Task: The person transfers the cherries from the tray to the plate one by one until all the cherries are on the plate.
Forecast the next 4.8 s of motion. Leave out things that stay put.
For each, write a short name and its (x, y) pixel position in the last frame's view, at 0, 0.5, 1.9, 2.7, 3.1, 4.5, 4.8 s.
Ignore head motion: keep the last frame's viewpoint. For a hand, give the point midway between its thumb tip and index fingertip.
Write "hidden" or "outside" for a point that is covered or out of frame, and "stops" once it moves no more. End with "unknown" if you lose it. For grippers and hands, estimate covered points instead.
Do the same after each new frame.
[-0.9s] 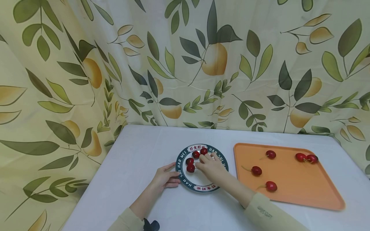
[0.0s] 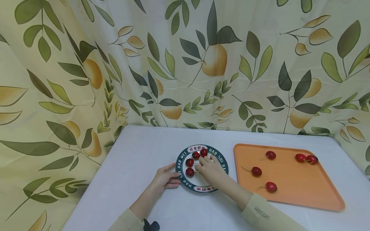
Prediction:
red cherry: (257, 171) (257, 171) (257, 171) (255, 171) (254, 168) (204, 162) (199, 164)
right hand: (204, 172) (217, 167) (257, 169) (266, 168) (267, 168) (219, 162) (213, 163)

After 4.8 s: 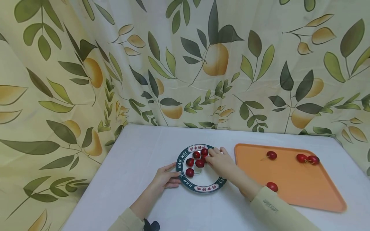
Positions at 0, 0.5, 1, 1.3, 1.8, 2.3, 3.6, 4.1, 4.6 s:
right hand: (214, 163) (210, 163) (208, 164) (209, 164) (222, 164) (239, 170) (264, 184) (271, 186) (268, 188)

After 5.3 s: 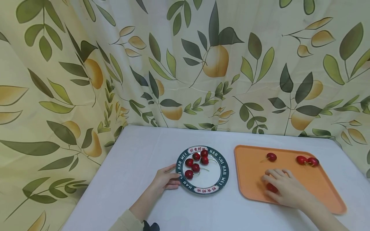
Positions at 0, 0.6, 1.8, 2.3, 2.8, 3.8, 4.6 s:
red cherry: (272, 187) (272, 187) (273, 187) (266, 178) (247, 164) (211, 162) (206, 168)
right hand: (269, 187) (276, 185) (285, 187) (279, 180) (261, 167) (224, 163) (219, 167)

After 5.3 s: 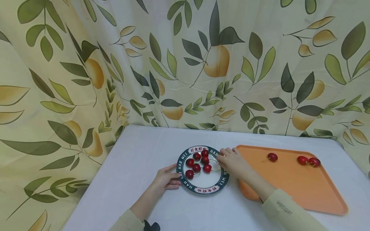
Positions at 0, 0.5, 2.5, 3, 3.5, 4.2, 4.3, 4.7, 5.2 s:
red cherry: (272, 157) (272, 157) (272, 157) (272, 156) (271, 154) (241, 147) (237, 149) (222, 156) (215, 161)
right hand: (225, 163) (244, 157) unknown

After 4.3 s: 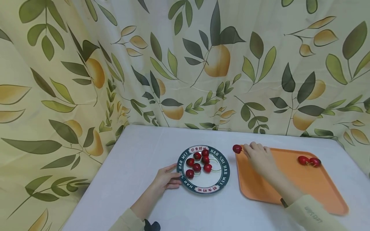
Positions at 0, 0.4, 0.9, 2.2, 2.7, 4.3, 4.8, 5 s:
red cherry: (237, 149) (222, 156) (215, 160) (215, 164) stops
right hand: (250, 152) (236, 159) (229, 163) (241, 155) (268, 153) (320, 163) (329, 166) (331, 166)

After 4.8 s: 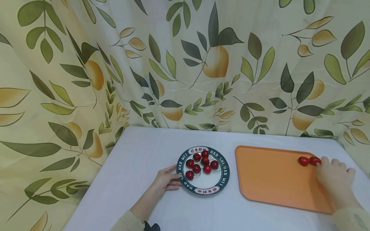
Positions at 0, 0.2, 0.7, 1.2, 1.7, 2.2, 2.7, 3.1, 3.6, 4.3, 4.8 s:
red cherry: (314, 160) (315, 161) (316, 155) (295, 141) (264, 136) (238, 141) (218, 152) (210, 165) (205, 173) (206, 178) (206, 178)
right hand: (329, 166) (331, 166) (332, 160) (310, 148) (280, 143) (256, 147) (236, 158) (227, 170) (222, 176) (221, 177) (225, 173)

